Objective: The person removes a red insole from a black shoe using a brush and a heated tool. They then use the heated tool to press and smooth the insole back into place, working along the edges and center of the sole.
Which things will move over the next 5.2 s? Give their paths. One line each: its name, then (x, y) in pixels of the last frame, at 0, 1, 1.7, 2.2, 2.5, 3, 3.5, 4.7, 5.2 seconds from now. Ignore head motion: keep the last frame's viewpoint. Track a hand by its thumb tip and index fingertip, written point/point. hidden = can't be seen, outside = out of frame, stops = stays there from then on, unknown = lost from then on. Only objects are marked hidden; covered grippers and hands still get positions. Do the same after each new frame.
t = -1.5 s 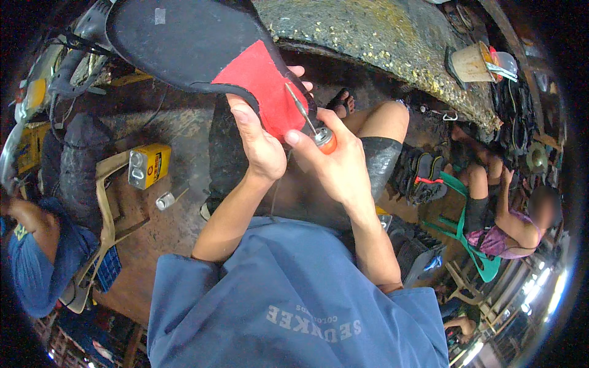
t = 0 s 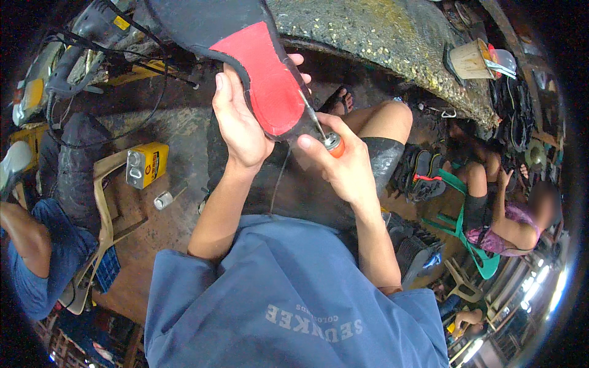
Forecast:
black shoe sole with red insert: (247, 51) (237, 40) (240, 41) (233, 42) (228, 43) (227, 43) (233, 44) (221, 51) (216, 49)
orange canister tool with metal tip: (332, 144) (316, 148) (316, 148) (314, 154) (314, 155) (318, 152) (310, 161) (307, 169) (307, 169)
left hand: (212, 73)/(259, 41) (219, 64)/(255, 39) (220, 68)/(256, 41) (208, 72)/(257, 39) (204, 77)/(258, 40) (192, 81)/(265, 45) (210, 78)/(271, 45) (191, 97)/(280, 55) (185, 96)/(279, 54)
right hand: (297, 142)/(313, 120) (287, 152)/(311, 131) (287, 151)/(311, 130) (284, 159)/(306, 138) (283, 162)/(305, 139) (288, 157)/(311, 137) (279, 167)/(300, 142) (275, 179)/(296, 151) (273, 178)/(293, 151)

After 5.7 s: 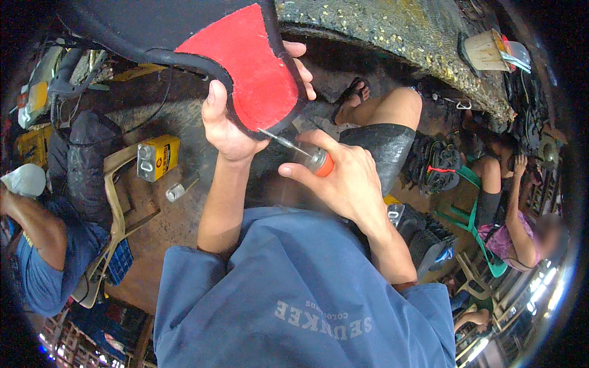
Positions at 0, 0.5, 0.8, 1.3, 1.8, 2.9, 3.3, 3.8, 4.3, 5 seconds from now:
black shoe sole with red insert: (221, 40) (223, 40) (229, 38) (229, 36) (238, 36) (188, 59) (193, 53) (191, 52) (218, 37) (226, 35)
orange canister tool with metal tip: (318, 162) (321, 161) (323, 160) (323, 157) (320, 154) (320, 165) (323, 162) (321, 161) (324, 145) (326, 96)
left hand: (193, 87)/(285, 44) (195, 81)/(288, 43) (201, 78)/(283, 40) (205, 72)/(279, 36) (207, 71)/(293, 42) (171, 109)/(273, 41) (177, 105)/(273, 42) (177, 101)/(270, 39) (203, 74)/(266, 40) (196, 66)/(251, 47)
right hand: (282, 171)/(305, 144) (284, 171)/(306, 144) (286, 168)/(307, 142) (287, 165)/(309, 141) (282, 163)/(306, 139) (283, 177)/(307, 154) (287, 172)/(311, 149) (285, 172)/(310, 151) (286, 146)/(300, 140) (302, 121)/(330, 50)

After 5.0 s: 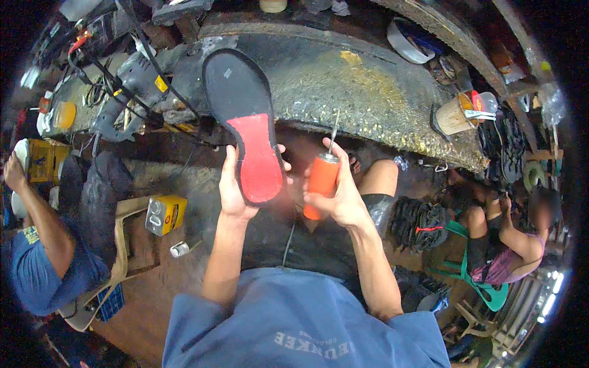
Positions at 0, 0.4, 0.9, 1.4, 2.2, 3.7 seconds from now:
black shoe sole with red insert: (248, 124) (274, 135) (293, 130) (266, 80) (264, 86) (264, 86)
orange canister tool with metal tip: (322, 179) (336, 171) (343, 172) (352, 181) (343, 168) (351, 181)
left hand: (224, 147)/(267, 137) (239, 154)/(294, 155) (242, 141)/(304, 150) (224, 83)/(261, 86) (299, 177)/(302, 169) (309, 157)/(308, 151)
right hand: (303, 199)/(326, 140) (310, 163)/(325, 144) (326, 162)/(336, 145) (327, 176)/(344, 155) (310, 175)/(332, 158) (327, 208)/(351, 144)

